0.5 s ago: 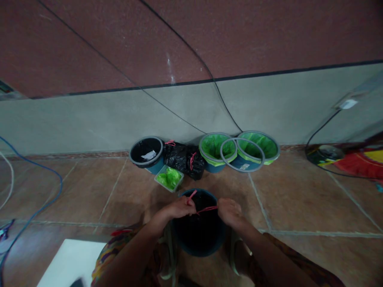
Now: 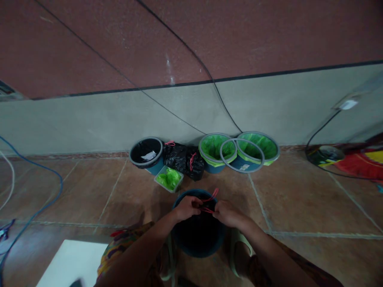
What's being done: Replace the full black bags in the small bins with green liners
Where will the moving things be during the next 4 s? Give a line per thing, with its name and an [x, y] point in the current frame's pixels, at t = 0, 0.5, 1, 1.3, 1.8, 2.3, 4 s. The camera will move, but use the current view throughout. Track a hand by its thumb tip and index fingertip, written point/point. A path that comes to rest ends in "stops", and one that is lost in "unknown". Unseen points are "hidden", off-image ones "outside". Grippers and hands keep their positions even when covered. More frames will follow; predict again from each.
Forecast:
left hand: [201, 214]/[203, 208] [205, 213]/[207, 218] [206, 209]/[209, 214] [202, 203]/[202, 211] [206, 209]/[205, 211] [199, 215]/[203, 215] [198, 223]/[197, 209]
right hand: [214, 214]/[215, 217] [209, 188]/[205, 191] unknown

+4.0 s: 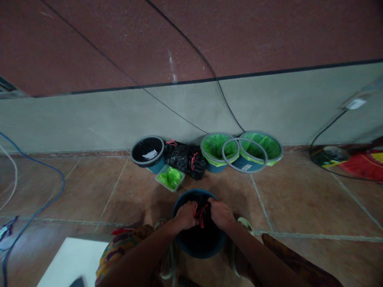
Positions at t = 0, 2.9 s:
black trash bag with red drawstring: [202, 223] [178, 150]
left hand: [200, 223]/[199, 209] [162, 162]/[164, 159]
right hand: [213, 208]/[208, 204] [189, 129]/[186, 131]

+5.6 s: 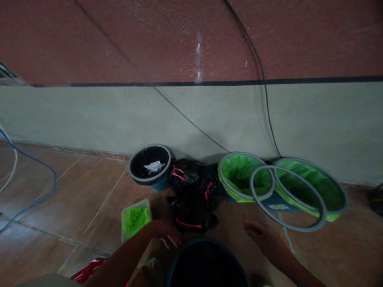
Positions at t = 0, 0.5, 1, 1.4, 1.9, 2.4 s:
right hand: [246, 228]/[241, 227] [249, 228]/[243, 224] [248, 224]/[242, 221] [282, 242]/[274, 237] [262, 245]/[257, 245] [171, 222]/[168, 226]

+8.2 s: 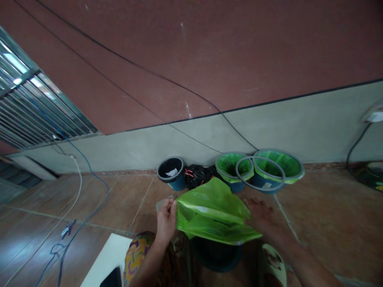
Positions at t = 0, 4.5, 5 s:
green plastic bin liner: [212, 212] [223, 237] [213, 231]
right hand: [241, 218]/[236, 203] [239, 226]/[239, 232] [247, 223]/[248, 230]

